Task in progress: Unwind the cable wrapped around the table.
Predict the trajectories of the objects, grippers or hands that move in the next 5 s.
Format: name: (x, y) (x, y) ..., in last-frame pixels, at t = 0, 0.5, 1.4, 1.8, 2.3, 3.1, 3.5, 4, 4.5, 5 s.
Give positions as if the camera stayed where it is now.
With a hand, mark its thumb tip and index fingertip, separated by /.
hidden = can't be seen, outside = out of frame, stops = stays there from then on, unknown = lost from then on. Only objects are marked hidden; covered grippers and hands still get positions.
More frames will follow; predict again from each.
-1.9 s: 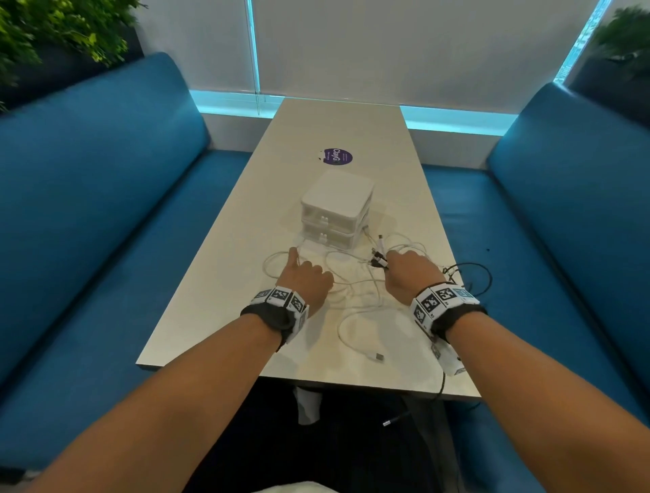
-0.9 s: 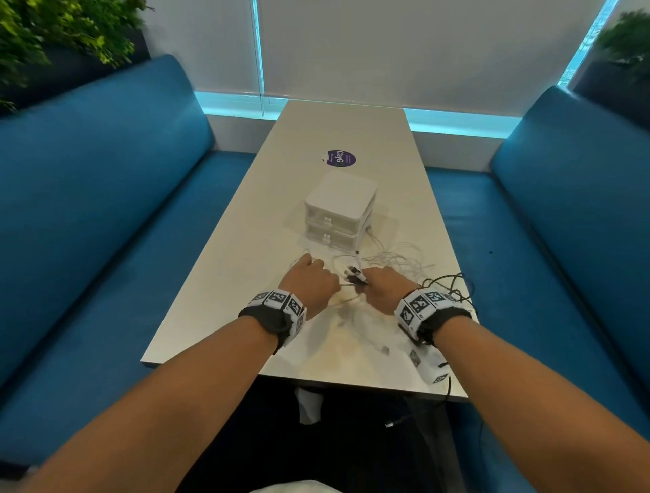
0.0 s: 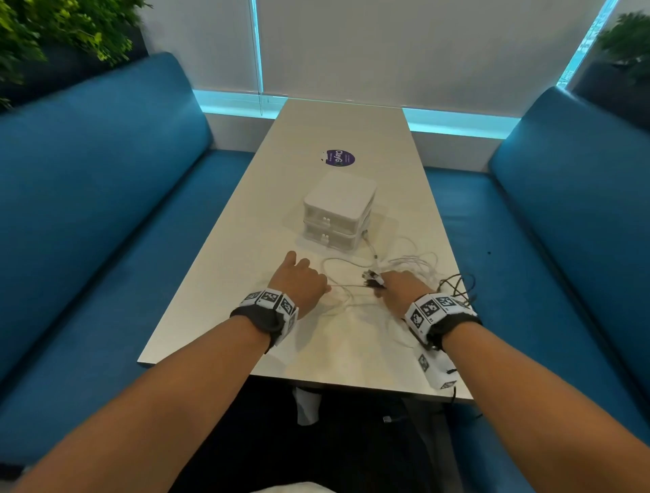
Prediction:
bundle of black and white cables: (374, 281) (356, 278) (374, 280) (388, 280) (402, 282) (403, 275) (377, 282) (367, 282) (367, 273) (389, 268)
left hand: (316, 283)/(314, 287) (333, 289)/(332, 295) (336, 291)/(327, 288) (334, 291)/(318, 299) (321, 285)/(310, 290) (323, 257)/(328, 263) (309, 285)/(305, 286) (309, 305)/(308, 310) (345, 300)/(346, 307) (331, 285)/(323, 301)
right hand: (379, 291)/(378, 294) (355, 283)/(356, 289) (371, 287)/(375, 288) (386, 284)/(390, 285) (408, 285)/(407, 295) (407, 277)/(409, 282) (377, 291)/(378, 299) (368, 291)/(365, 304) (350, 276)/(361, 288) (387, 272)/(391, 275)

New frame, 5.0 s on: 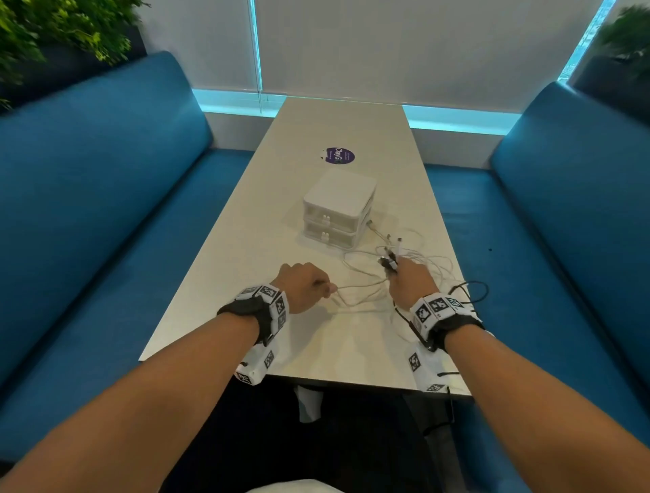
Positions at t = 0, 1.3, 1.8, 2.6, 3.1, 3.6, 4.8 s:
bundle of black and white cables: (389, 265) (356, 263) (382, 271) (364, 288) (363, 266) (361, 270) (349, 272)
left hand: (331, 283)/(323, 299) (336, 287)/(337, 297) (323, 290)/(307, 302) (346, 297)/(333, 305) (323, 264)/(330, 249) (349, 260)/(348, 244) (327, 294)/(319, 281)
right hand: (387, 269)/(392, 272) (347, 268)/(350, 281) (380, 279)/(389, 284) (360, 300)/(368, 297) (357, 270)/(365, 273) (355, 277)/(365, 272) (345, 275)/(343, 289)

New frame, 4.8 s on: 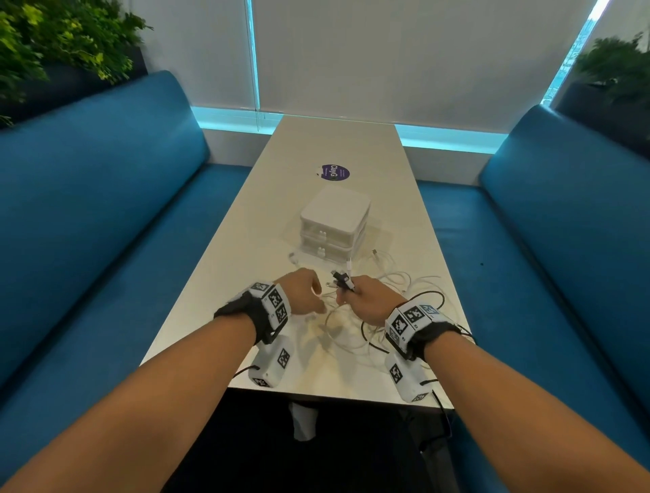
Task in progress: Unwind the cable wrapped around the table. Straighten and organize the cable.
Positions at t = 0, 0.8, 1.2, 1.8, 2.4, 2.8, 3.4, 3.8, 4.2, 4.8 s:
bundle of black and white cables: (345, 287) (359, 328) (362, 329) (342, 284) (344, 271) (349, 275) (350, 254) (352, 257) (335, 249) (300, 289)
left hand: (324, 308)/(316, 296) (359, 258)/(342, 275) (355, 257)/(342, 283) (332, 242)/(313, 264) (337, 261)/(320, 303) (348, 244)/(333, 265) (334, 206)/(336, 222) (339, 192)/(344, 208) (295, 184)/(302, 195) (279, 222)/(277, 240)
right hand: (341, 290)/(340, 304) (332, 300)/(335, 293) (333, 308)/(328, 293) (336, 287)/(347, 304) (344, 273)/(346, 287) (331, 277)/(340, 286) (339, 268)/(349, 265) (336, 287)/(354, 253) (348, 277)/(364, 235) (323, 329)/(314, 260)

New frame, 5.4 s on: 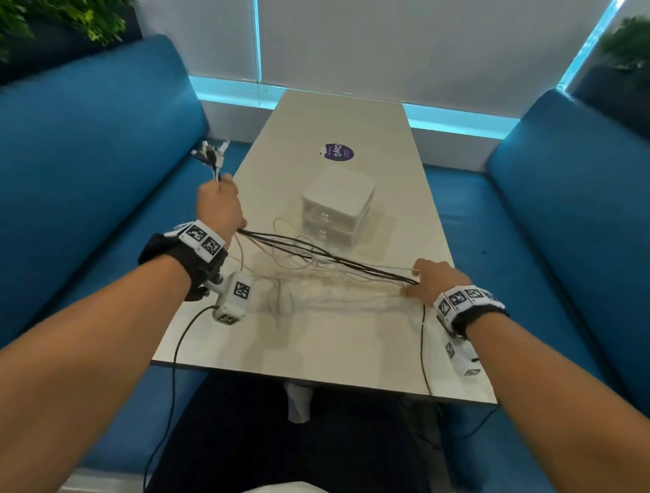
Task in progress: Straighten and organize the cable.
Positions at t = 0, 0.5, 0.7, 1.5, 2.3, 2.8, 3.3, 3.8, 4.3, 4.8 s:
bundle of black and white cables: (317, 256) (293, 265) (292, 259) (304, 253) (314, 240) (319, 219) (329, 241) (309, 257) (308, 260) (310, 236)
left hand: (229, 183)/(238, 193) (250, 199)/(257, 211) (273, 177)/(275, 192) (294, 172)/(295, 187) (220, 167)/(229, 180) (213, 143)/(220, 155) (221, 161)/(213, 171) (173, 179)/(182, 193) (228, 185)/(229, 201) (213, 138)/(221, 161)
right hand: (403, 290)/(416, 278) (311, 286)/(314, 246) (299, 314)/(303, 277) (290, 287)/(299, 275) (379, 271)/(376, 268) (386, 254)/(386, 250) (427, 282)/(442, 293) (456, 285)/(469, 288) (357, 265)/(358, 240) (393, 281)/(394, 282)

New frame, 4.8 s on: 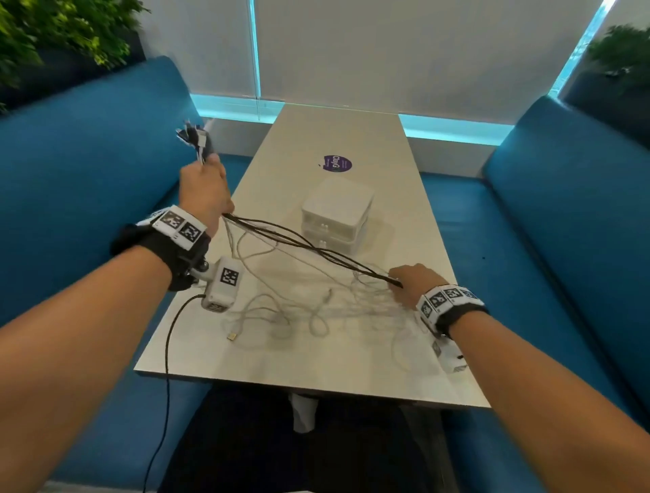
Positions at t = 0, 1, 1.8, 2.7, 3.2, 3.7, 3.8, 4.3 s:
bundle of black and white cables: (310, 247) (303, 261) (323, 254) (307, 263) (329, 269) (310, 264) (304, 262) (304, 263)
left hand: (215, 157)/(223, 177) (252, 174)/(253, 182) (219, 170)/(226, 186) (238, 183)/(245, 197) (199, 172)/(206, 183) (220, 180)/(226, 194) (220, 180)/(227, 195) (222, 185)/(231, 201)
right hand: (393, 289)/(393, 289) (340, 304)/(342, 289) (448, 304)/(451, 282) (337, 301)/(351, 278) (483, 319)/(483, 312) (363, 294)/(374, 285) (332, 299)/(339, 292) (294, 330)/(287, 305)

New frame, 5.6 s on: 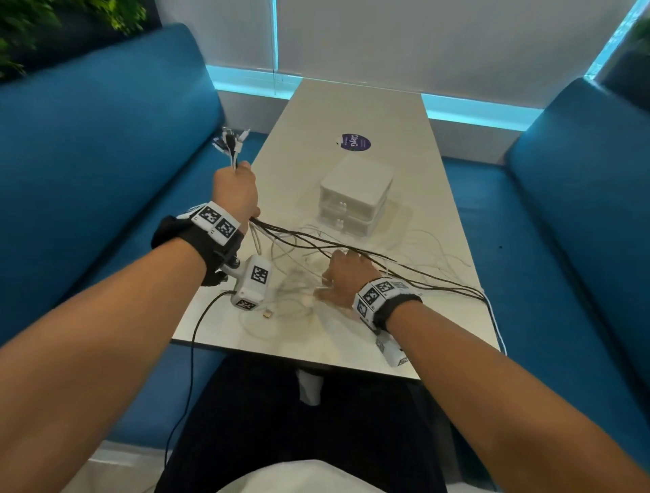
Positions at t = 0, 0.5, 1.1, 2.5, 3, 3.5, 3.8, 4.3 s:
bundle of black and white cables: (317, 245) (334, 226) (332, 237) (344, 248) (318, 227) (321, 203) (328, 204) (349, 217)
left hand: (265, 176)/(242, 181) (264, 168)/(244, 166) (226, 162)/(217, 169) (303, 163)/(310, 182) (313, 156)/(313, 173) (257, 122)/(262, 133) (249, 127)/(257, 138) (249, 125)/(257, 142)
right hand: (317, 291)/(328, 286) (435, 272)/(405, 256) (439, 251)/(440, 245) (358, 231)/(396, 231) (293, 236)/(297, 226) (336, 238)/(345, 240) (371, 239)/(359, 220) (399, 281)/(432, 264)

